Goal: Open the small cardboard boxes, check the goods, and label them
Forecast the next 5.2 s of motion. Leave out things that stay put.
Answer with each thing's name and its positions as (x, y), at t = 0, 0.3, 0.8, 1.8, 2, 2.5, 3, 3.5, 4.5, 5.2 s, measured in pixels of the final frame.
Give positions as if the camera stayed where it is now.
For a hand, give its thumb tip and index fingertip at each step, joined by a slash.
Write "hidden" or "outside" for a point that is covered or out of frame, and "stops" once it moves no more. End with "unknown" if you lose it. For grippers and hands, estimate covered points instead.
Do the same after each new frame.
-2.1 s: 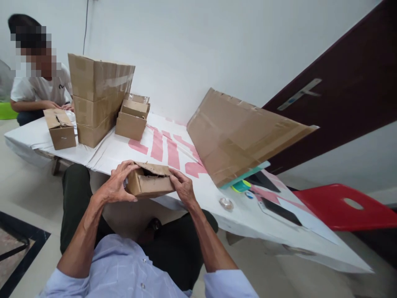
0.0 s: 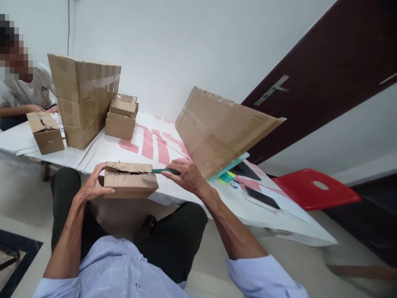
small cardboard box with torn flaps: (130, 180) (129, 180) (128, 179) (129, 180) (130, 178) (132, 178) (131, 177) (132, 159) (128, 149) (128, 149)
green utility knife: (166, 171) (160, 171) (172, 172) (173, 183) stops
red snack packet: hidden hidden hidden (131, 180) (131, 180) (137, 181) (136, 181) (148, 140) (126, 171) (126, 181)
left hand: (114, 190)/(111, 167) (114, 190)/(111, 167) (113, 191)/(111, 164) (115, 192)/(109, 160) (117, 190)/(109, 158) (123, 196)/(114, 160) (123, 195)/(115, 159) (122, 166)/(115, 141) (116, 176)/(115, 171) (116, 186)/(113, 180)
right hand: (161, 172)/(163, 174) (155, 173)/(164, 174) (171, 171)/(172, 173) (131, 205)/(133, 198) (137, 198)/(132, 186) (138, 187)/(135, 180) (140, 177)/(142, 182) (164, 132)/(160, 137) (145, 169)/(141, 166) (146, 181)/(146, 186)

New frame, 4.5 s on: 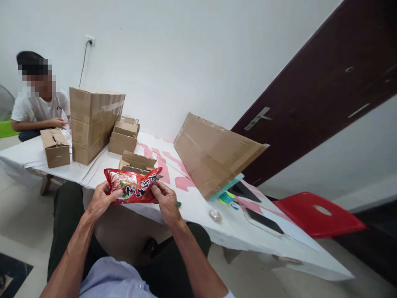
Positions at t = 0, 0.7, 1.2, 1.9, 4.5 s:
red snack packet: (133, 185) (132, 196) (126, 212) (131, 201) (103, 193)
left hand: (124, 190)/(122, 186) (123, 200)/(120, 194) (120, 210)/(116, 209) (122, 206)/(118, 199) (98, 198)/(90, 197)
right hand: (150, 185)/(146, 182) (150, 196)/(150, 202) (141, 208)/(144, 217) (145, 209)/(151, 211) unknown

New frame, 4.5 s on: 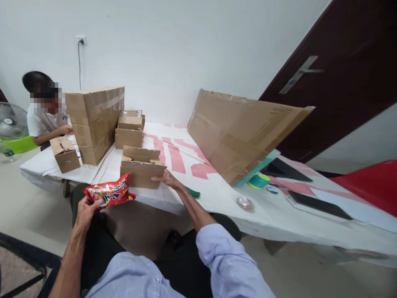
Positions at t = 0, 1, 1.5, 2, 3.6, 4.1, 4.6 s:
small cardboard box with torn flaps: hidden (160, 176) (156, 176) (151, 175) (141, 173) (132, 159) (125, 148)
red snack packet: (110, 193) (117, 156) (130, 140) (132, 148) (130, 147) (133, 142) hidden
left hand: (105, 199)/(99, 198) (115, 159)/(110, 157) (127, 142)/(123, 141) (123, 146)/(118, 144) (125, 142)/(122, 142) unknown

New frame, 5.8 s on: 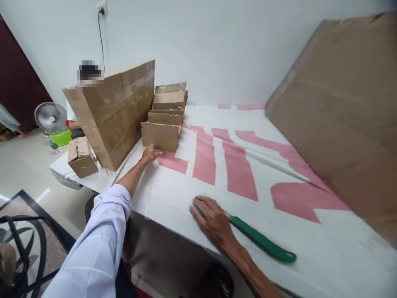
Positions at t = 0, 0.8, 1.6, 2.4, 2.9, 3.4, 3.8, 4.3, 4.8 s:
green utility knife: (257, 238) (236, 218) (212, 208) (215, 214) (228, 220) stops
small taped cardboard box with white sticker: (82, 156) (82, 156) (81, 159) (81, 164) (123, 181) (152, 187) (167, 191) (181, 189) (191, 187)
left hand: (162, 153)/(158, 146) (141, 215)/(145, 207) (84, 165)/(80, 165) (77, 159)/(67, 158) (110, 186)/(103, 172) (130, 201)/(130, 166) (147, 214)/(142, 166) (170, 217)/(165, 165) (183, 214)/(180, 161)
right hand: (191, 206)/(189, 202) (234, 222)/(235, 220) (211, 204)/(214, 197) (223, 215)/(227, 204) (178, 202)/(181, 184) (194, 207)/(197, 188) (197, 202)/(195, 182) (225, 196)/(212, 185) (219, 181)/(208, 174)

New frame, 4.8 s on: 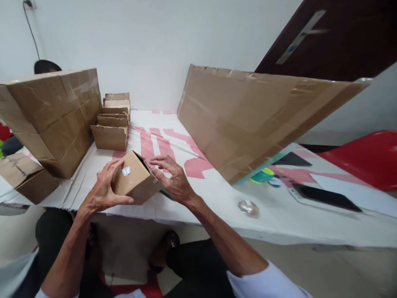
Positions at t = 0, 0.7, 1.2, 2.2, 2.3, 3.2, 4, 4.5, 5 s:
green utility knife: (166, 195) hidden hidden (156, 196) (154, 196) (157, 203) stops
small taped cardboard box with white sticker: (138, 178) (132, 178) (124, 179) (115, 183) (114, 183) (110, 185) (109, 188) stops
left hand: (134, 201)/(127, 159) (133, 201)/(125, 165) (132, 203)/(124, 170) (98, 202)/(92, 174) (98, 202)/(92, 174) (116, 203)/(109, 172) (119, 208)/(110, 175) stops
right hand: (152, 168)/(146, 165) (140, 172)/(135, 164) (130, 172)/(120, 173) (156, 198)/(154, 196) (154, 194)/(151, 193) (110, 175)/(112, 177) stops

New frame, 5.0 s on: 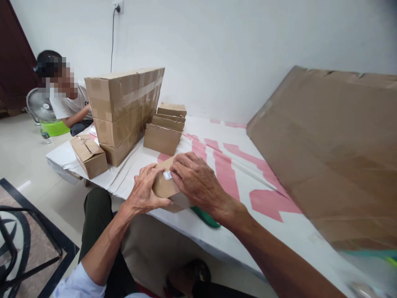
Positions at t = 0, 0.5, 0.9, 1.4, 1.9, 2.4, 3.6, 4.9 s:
small taped cardboard box with white sticker: (172, 184) (171, 185) (167, 186) (166, 188) (165, 191) (165, 191) (166, 195) (185, 186)
left hand: (172, 207)/(168, 170) (173, 208)/(168, 169) (132, 167)/(119, 148) (149, 207)/(140, 165) (151, 211)/(142, 168) (104, 166)/(99, 151) (139, 202)/(134, 168) (184, 206)/(170, 166)
right hand: (172, 169)/(170, 174) (172, 169)/(170, 173) (170, 168)/(169, 172) (169, 170)/(168, 173) (163, 171)/(163, 173) (163, 171)/(162, 174) (162, 173)/(164, 180) (185, 168)/(185, 176)

